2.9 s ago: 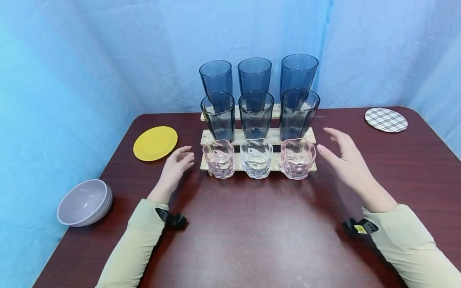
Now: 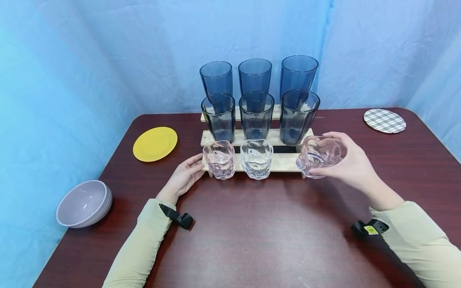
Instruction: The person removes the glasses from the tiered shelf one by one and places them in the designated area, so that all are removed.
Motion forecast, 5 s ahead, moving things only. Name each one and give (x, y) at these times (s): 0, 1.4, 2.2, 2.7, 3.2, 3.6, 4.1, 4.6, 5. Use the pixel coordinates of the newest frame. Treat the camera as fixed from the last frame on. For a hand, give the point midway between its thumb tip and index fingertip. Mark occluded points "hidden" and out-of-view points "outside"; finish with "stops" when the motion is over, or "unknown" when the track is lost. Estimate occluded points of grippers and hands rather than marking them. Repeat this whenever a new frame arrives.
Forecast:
short pink glass: (319, 157) (354, 143) (356, 136) (362, 132) (363, 127) stops
right hand: (319, 153) (356, 135) (362, 129) (369, 125) (371, 121) (371, 120) (377, 121) (378, 122) (372, 123)

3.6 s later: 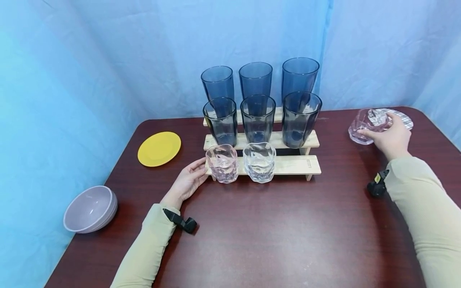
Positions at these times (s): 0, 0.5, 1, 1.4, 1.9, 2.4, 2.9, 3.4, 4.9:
right hand: (376, 120) (382, 121) (383, 122) (377, 123) (342, 134) (304, 148) (282, 156) (273, 158) (263, 159)

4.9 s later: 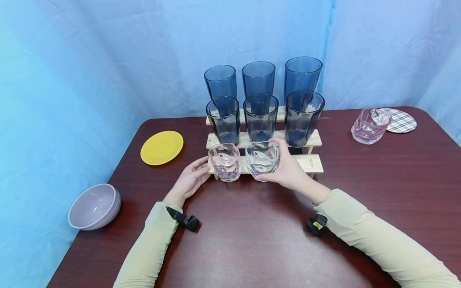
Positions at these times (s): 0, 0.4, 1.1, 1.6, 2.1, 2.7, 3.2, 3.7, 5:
short clear glass: (262, 161) (263, 161) (270, 163) (287, 165) (303, 165) (327, 162) (341, 153) (348, 144) (341, 140)
right hand: (266, 158) (265, 158) (271, 160) (288, 162) (302, 162) (327, 160) (342, 151) (350, 138) (343, 133)

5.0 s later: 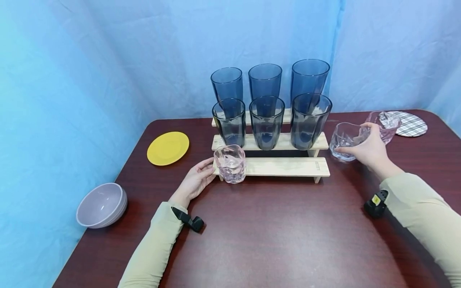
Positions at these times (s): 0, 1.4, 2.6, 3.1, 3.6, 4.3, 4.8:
short clear glass: (349, 142) (348, 134) stops
right hand: (350, 136) (353, 131) (354, 127) (356, 128) (359, 128) (355, 131) (339, 143)

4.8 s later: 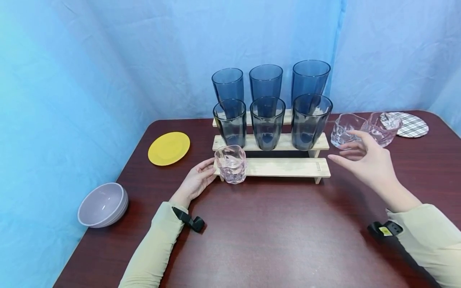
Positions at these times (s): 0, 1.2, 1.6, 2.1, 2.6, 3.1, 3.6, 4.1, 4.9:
short pink glass: (231, 164) (231, 164) (231, 164) (231, 164) (231, 164) (231, 163) (231, 163) (235, 162) (271, 156)
right hand: (340, 143) (279, 159) (262, 161) (247, 164) (239, 161) (235, 160) (234, 160) (237, 161) (273, 156)

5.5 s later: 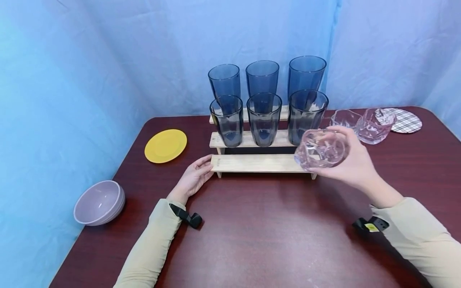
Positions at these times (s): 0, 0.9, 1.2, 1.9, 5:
short pink glass: (321, 150) (383, 143) (398, 141) (415, 144) (429, 139)
right hand: (322, 150) (388, 136) (403, 132) (422, 135) (437, 122)

